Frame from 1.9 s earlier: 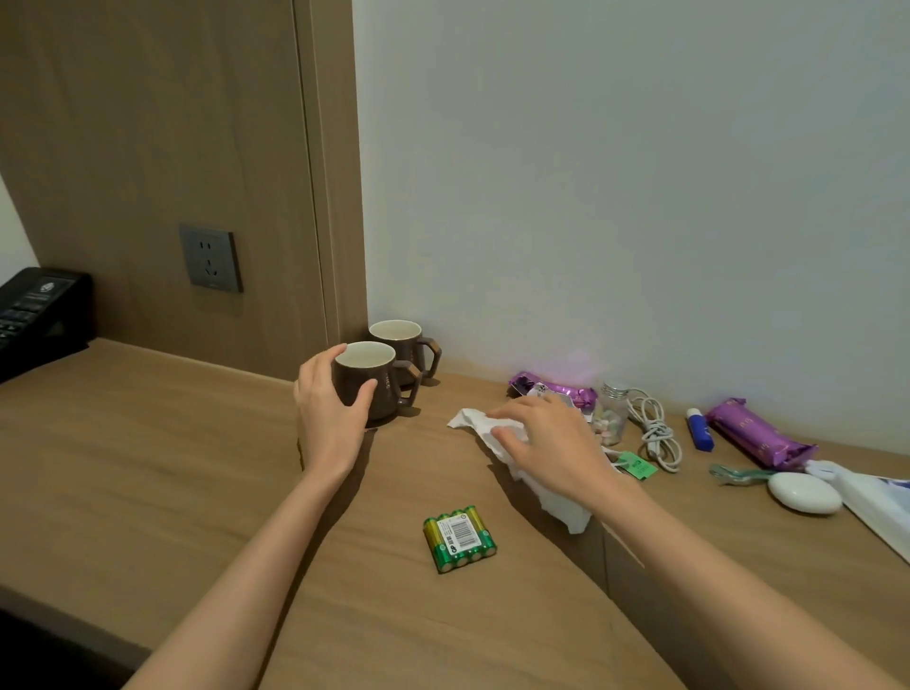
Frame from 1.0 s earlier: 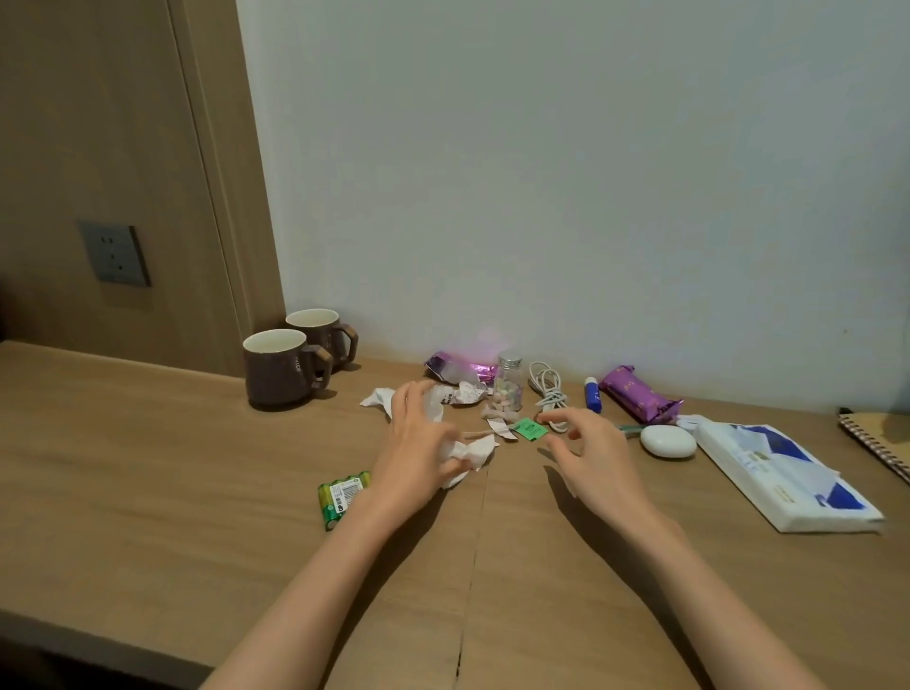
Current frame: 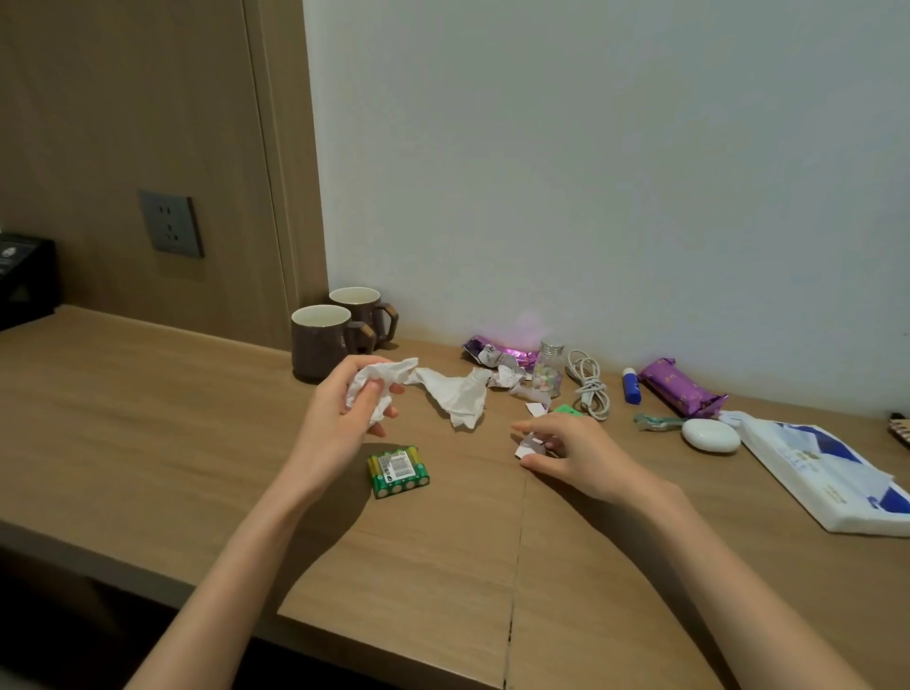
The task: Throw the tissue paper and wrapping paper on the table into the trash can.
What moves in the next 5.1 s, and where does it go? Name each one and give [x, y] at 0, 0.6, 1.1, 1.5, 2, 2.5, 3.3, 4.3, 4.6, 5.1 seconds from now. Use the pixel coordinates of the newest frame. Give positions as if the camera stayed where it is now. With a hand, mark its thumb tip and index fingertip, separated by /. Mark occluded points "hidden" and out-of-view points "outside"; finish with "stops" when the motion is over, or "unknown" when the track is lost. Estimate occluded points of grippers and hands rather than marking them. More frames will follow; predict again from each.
crumpled white tissue: [377, 383] [331, 383] [61, 513] outside outside outside stops
crumpled white tissue: [458, 394] [458, 394] [458, 394] [458, 394] [458, 394] [458, 394] [458, 394] [449, 387] [463, 400] [453, 357]
white and purple torn wrapper strip: [530, 447] [535, 406] [401, 396] [201, 674] outside outside stops
small white paper scrap: [537, 408] [537, 408] [537, 408] [537, 408] [537, 408] [537, 408] [537, 408] [532, 427] [529, 436] [554, 392]
left hand: [380, 375]/[394, 362] [334, 380]/[354, 367] [90, 492]/[127, 445] outside outside outside [254, 535]/[281, 492] [479, 408]/[466, 402] [464, 414]/[459, 413] [447, 360]/[435, 353]
right hand: [519, 455]/[508, 420] [539, 380]/[522, 373] [382, 408]/[355, 385] outside outside outside [423, 536]/[391, 507] [534, 430]/[527, 416] [533, 433]/[525, 418] [574, 385]/[563, 384]

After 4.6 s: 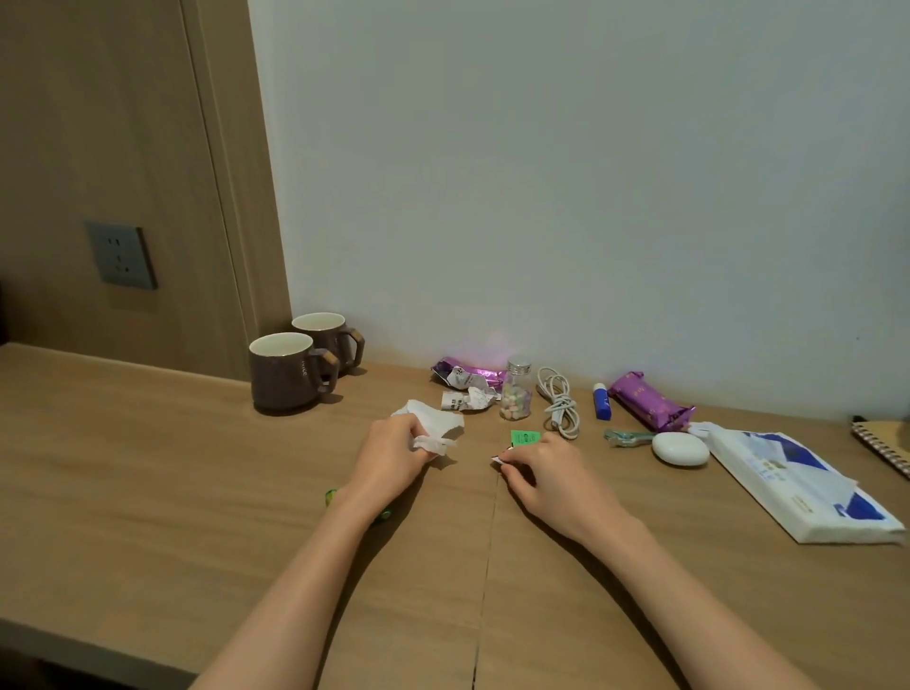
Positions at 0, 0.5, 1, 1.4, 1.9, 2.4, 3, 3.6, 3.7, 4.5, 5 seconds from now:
crumpled white tissue: [431, 425] [415, 382] [226, 537] outside outside outside stops
small white paper scrap: [499, 460] [521, 414] [352, 585] outside outside hidden hidden hidden hidden hidden hidden
small green packet: [525, 438] [525, 438] [525, 438] [525, 438] [525, 438] [525, 438] [525, 438] [525, 438] [525, 438] [525, 457] [532, 466]
left hand: [431, 440]/[427, 440] [408, 386]/[396, 380] [159, 531]/[180, 521] outside outside outside outside [446, 419]/[450, 384] [464, 416]/[463, 379] [486, 415]/[471, 380] [487, 423]/[468, 410]
right hand: [501, 457]/[493, 442] [538, 406]/[527, 405] [365, 562]/[341, 570] outside outside outside outside [519, 458]/[511, 435] [522, 450]/[512, 426] [517, 456]/[516, 427] [524, 467]/[521, 447]

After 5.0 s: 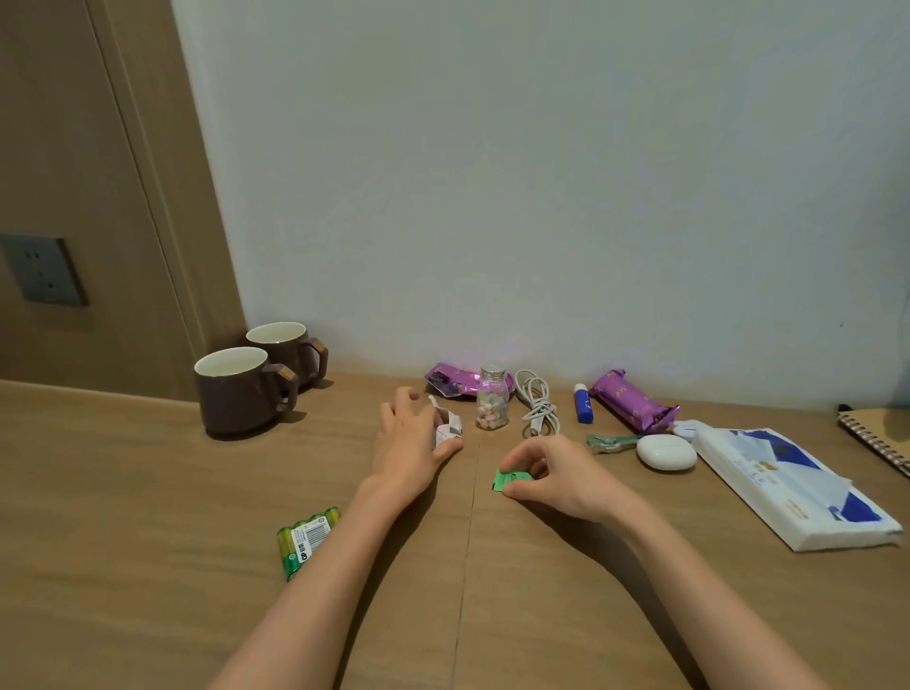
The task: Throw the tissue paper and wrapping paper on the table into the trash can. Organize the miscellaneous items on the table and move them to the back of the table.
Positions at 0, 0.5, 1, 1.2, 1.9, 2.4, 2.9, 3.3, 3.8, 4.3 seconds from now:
crumpled printed white paper: [446, 425] [407, 429] [406, 418] [408, 414] [84, 684] outside outside stops
small green packet: [510, 481] [514, 461] [499, 430] [478, 429] outside outside outside hidden hidden hidden
left hand: [462, 435]/[441, 422] [426, 428]/[393, 432] [416, 412]/[415, 389] [410, 404]/[422, 406] outside outside outside outside [228, 637]/[259, 559] [485, 436]/[449, 385]
right hand: [501, 484]/[498, 461] [513, 456]/[505, 459] [508, 423]/[510, 418] [489, 421]/[490, 415] outside outside outside outside [405, 624]/[370, 582] [558, 423]/[545, 404]

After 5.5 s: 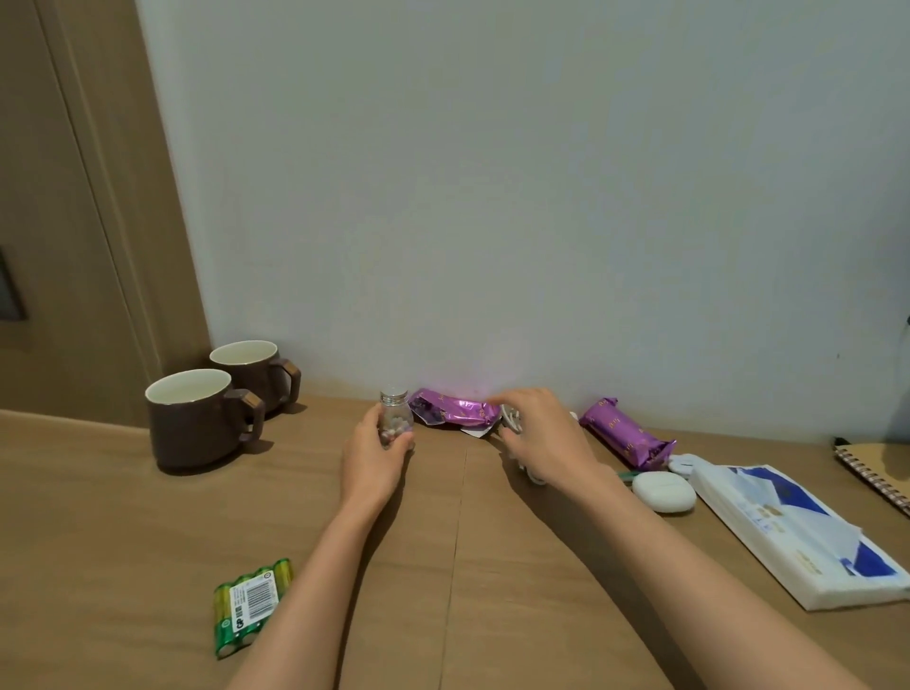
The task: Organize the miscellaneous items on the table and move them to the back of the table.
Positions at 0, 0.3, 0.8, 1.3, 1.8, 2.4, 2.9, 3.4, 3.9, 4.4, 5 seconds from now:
empty shiny magenta wrapper: [454, 411] [454, 411] [470, 416] [480, 381] [425, 456] outside outside outside outside outside hidden
small dark purple wrapper: [478, 430] [478, 430] [481, 417] [485, 403] [499, 480] hidden outside outside hidden hidden hidden
left hand: [410, 432]/[384, 402] [418, 415]/[391, 348] [452, 450]/[461, 413] [466, 390]/[473, 391] [403, 435]/[412, 420] unknown
right hand: [508, 423]/[485, 397] [493, 422]/[480, 404] [486, 431]/[475, 425] [500, 406]/[494, 402] [546, 467]/[538, 479] unknown

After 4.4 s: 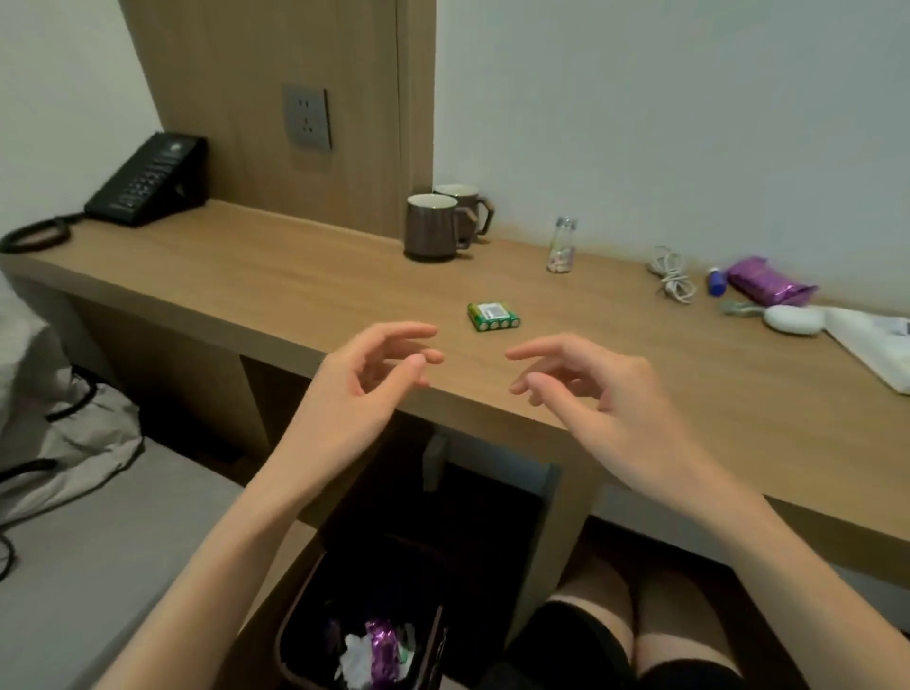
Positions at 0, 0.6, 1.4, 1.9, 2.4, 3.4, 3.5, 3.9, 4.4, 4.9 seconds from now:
white and blue tissue pack: [874, 346] [874, 346] outside outside outside [787, 290] [784, 290] [797, 290] stops
sealed purple snack pack: [769, 282] [769, 282] [769, 282] [746, 271] [736, 272] [699, 280] [700, 280] [702, 298] [695, 301] [720, 282]
small white correction tape: [818, 313] [818, 313] [818, 313] [836, 314] [812, 320] [746, 323] [746, 322] [743, 316] [736, 317] [788, 325]
white oval earbud case: [793, 320] [793, 320] [793, 320] [793, 320] [751, 343] [677, 368] [675, 369] [673, 362] stops
blue glue stick with white cap: [717, 282] [717, 282] [717, 282] [717, 282] [709, 278] [691, 266] [692, 265] [699, 262] [708, 257] [708, 257]
thin translucent green tool: [741, 309] [741, 309] [741, 309] hidden hidden [789, 314] [793, 311] [799, 274] stops
left hand: [424, 355]/[442, 324] [706, 274]/[720, 247] [778, 300]/[768, 272] [856, 308]/[840, 293] [831, 312]/[811, 315] [765, 317]/[748, 312] [764, 315]/[748, 313] [730, 272]/[746, 264] [720, 292]/[708, 267] [737, 274]/[737, 262]
right hand: [527, 378]/[505, 355] [837, 307]/[822, 288] [895, 349]/outside outside outside [822, 305]/[798, 283] [821, 306]/[799, 280] [816, 282]/[807, 260] [735, 320]/[731, 315] [775, 330]/[788, 325]

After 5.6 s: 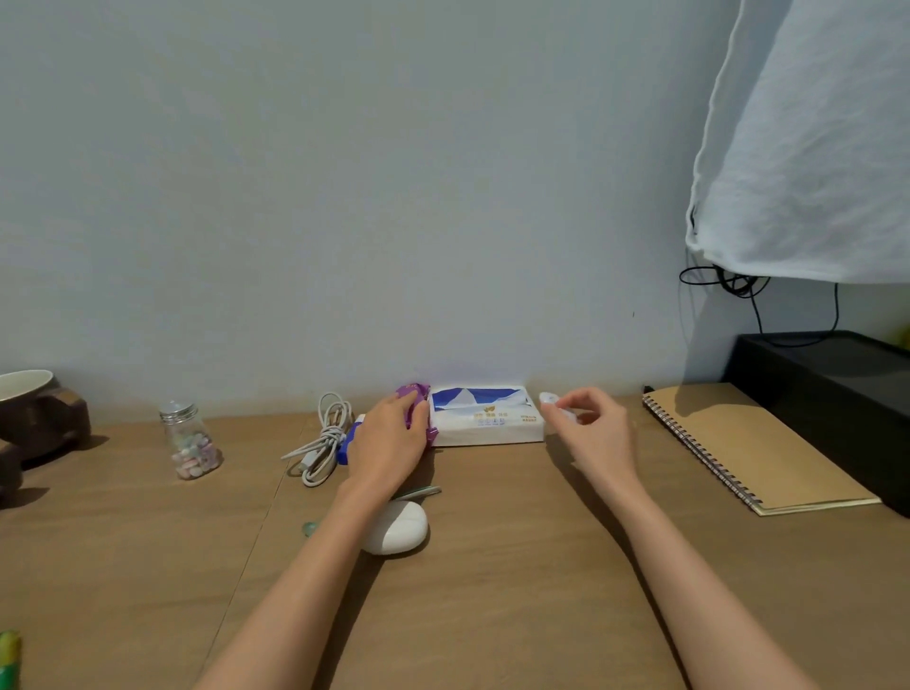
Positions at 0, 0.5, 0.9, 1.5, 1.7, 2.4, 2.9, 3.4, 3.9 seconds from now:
sealed purple snack pack: [417, 407] [412, 415] [412, 413] [411, 415] [409, 416] [411, 414] [411, 413] [409, 414] [400, 422]
white oval earbud case: [395, 528] [395, 528] [395, 528] [395, 528] [401, 525] [584, 413] [561, 425] [558, 427] [550, 434]
blue glue stick with white cap: [347, 444] hidden hidden hidden hidden hidden hidden hidden [331, 457]
thin translucent green tool: [412, 497] [412, 497] [412, 497] [412, 497] [412, 497] [412, 497] [412, 497] [412, 497] [330, 533]
left hand: [422, 399]/[422, 405] [427, 447]/[416, 393] [418, 440]/[414, 391] [418, 449]/[406, 393] [415, 457]/[405, 395] [428, 433]/[411, 394] [425, 431]/[410, 394] [421, 431]/[409, 392] [363, 448]/[369, 419]
right hand: [545, 405]/[556, 411] [546, 409]/[546, 408] [544, 410]/[533, 410] [494, 391]/[494, 391] [406, 526]/[401, 494] [565, 426]/[571, 402] [548, 438]/[567, 447] [554, 439]/[562, 407] [379, 504]/[372, 484]

